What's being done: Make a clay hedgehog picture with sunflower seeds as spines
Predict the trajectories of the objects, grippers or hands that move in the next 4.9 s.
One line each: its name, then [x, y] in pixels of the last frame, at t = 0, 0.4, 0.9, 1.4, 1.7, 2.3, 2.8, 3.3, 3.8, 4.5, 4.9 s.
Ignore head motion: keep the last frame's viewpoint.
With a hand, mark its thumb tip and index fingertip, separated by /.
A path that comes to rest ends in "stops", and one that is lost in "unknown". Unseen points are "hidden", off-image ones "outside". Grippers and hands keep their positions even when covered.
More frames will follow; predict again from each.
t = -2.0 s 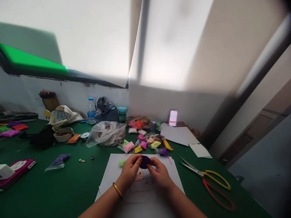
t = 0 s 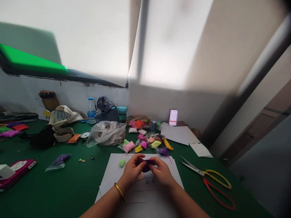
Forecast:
left hand: [147, 162]/[145, 158] [150, 167]/[147, 164] [147, 164]/[147, 160] [147, 164]/[144, 153] [146, 163]/[143, 151] [146, 161]/[144, 160] [147, 165]/[145, 160] [146, 163]/[145, 165] [148, 166]/[144, 161] [148, 166]/[146, 164] [148, 168]/[147, 162]
right hand: [148, 163]/[147, 162] [149, 162]/[149, 164] [148, 165]/[147, 167] [147, 167]/[147, 166] [146, 166]/[147, 162] [150, 163]/[148, 161] [148, 164]/[148, 164] [146, 169]/[145, 167] [147, 167]/[150, 162] [146, 168]/[146, 166] [149, 164]/[148, 162]

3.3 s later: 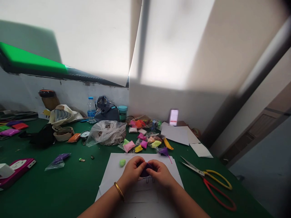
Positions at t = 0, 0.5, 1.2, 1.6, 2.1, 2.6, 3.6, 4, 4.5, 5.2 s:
purple clay piece: [146, 170] [148, 163] [148, 167] [147, 165] [150, 167] [148, 171] [151, 171] [149, 172] [147, 172] [146, 171]
left hand: [147, 163]/[145, 165] [148, 166]/[145, 161] [148, 165]/[146, 164] [149, 168]/[147, 162] [139, 173]/[142, 159] [138, 186]/[144, 168] [139, 184]/[151, 175] [140, 185]/[151, 178] [137, 186]/[143, 163] [137, 186]/[143, 164]
right hand: [146, 169]/[145, 167] [147, 167]/[151, 162] [146, 168]/[146, 166] [150, 164]/[148, 161] [152, 163]/[151, 162] [152, 167]/[149, 166] [161, 162]/[156, 162] [157, 178]/[150, 172] [150, 186]/[144, 172] [145, 188]/[140, 171]

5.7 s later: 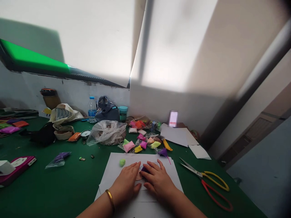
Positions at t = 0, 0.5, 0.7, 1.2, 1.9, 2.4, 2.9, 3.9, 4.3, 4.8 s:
left hand: [137, 186]/[142, 165] [137, 186]/[141, 165] [137, 185]/[141, 165] [137, 185]/[142, 165] [137, 185]/[142, 164] [137, 185]/[143, 165] [137, 185]/[143, 164] [136, 186]/[145, 169] [137, 184]/[145, 171] [141, 182]/[149, 177]
right hand: [144, 184]/[140, 173] [143, 182]/[140, 172] [144, 178]/[140, 171] [145, 176]/[140, 169] [150, 182]/[142, 178] [152, 180]/[143, 177] [150, 182]/[142, 179] [149, 177]/[148, 158] [149, 176]/[148, 157] [153, 171]/[153, 155]

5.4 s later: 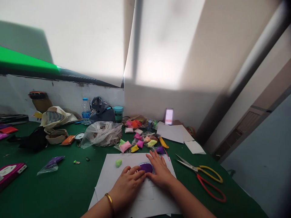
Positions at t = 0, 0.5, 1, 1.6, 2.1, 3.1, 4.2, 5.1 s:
paper card with hedgehog drawing: [146, 179] [146, 179] [146, 179] [140, 176] [141, 175] [140, 176] [140, 176] [142, 175]
left hand: [138, 183]/[148, 176] [138, 183]/[148, 177] [135, 180]/[143, 175] [145, 201]/[149, 193] [142, 198]/[146, 192] [153, 206]/[156, 194] [153, 205]/[156, 194] [150, 208]/[157, 196]
right hand: [149, 174]/[146, 156] [153, 169]/[148, 155] [152, 171]/[146, 163] [147, 180]/[142, 172] [154, 172]/[149, 166] [151, 178]/[144, 171] [146, 172]/[140, 168] [152, 173]/[146, 166]

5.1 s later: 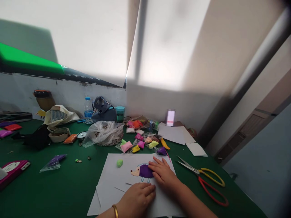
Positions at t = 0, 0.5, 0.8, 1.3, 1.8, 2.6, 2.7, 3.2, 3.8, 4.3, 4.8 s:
paper card with hedgehog drawing: [143, 176] [150, 179] [151, 180] [144, 177] [143, 177] stops
left hand: [150, 209]/[158, 197] [151, 183]/[151, 170] [151, 183]/[151, 170] [139, 166]/[143, 159] [141, 184]/[143, 159] stops
right hand: [153, 174]/[147, 166] [155, 175]/[149, 161] [155, 173]/[150, 159] [155, 172]/[149, 162] [145, 174]/[141, 166] [145, 173]/[138, 167] [146, 172]/[138, 165] [145, 172]/[138, 168] [145, 172]/[137, 165] stops

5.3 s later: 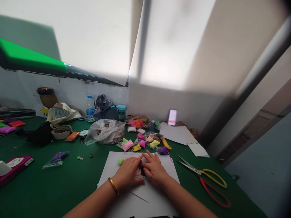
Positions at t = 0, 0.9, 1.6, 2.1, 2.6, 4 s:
left hand: [142, 182]/[144, 157] [143, 184]/[145, 165] [143, 184]/[144, 163] [142, 184]/[145, 162] [144, 185]/[147, 165] [146, 179]/[146, 165]
right hand: [146, 170]/[137, 165] [151, 166]/[144, 163] [149, 169]/[143, 163] [149, 169]/[142, 163] [153, 168]/[146, 164] [155, 167]/[148, 162]

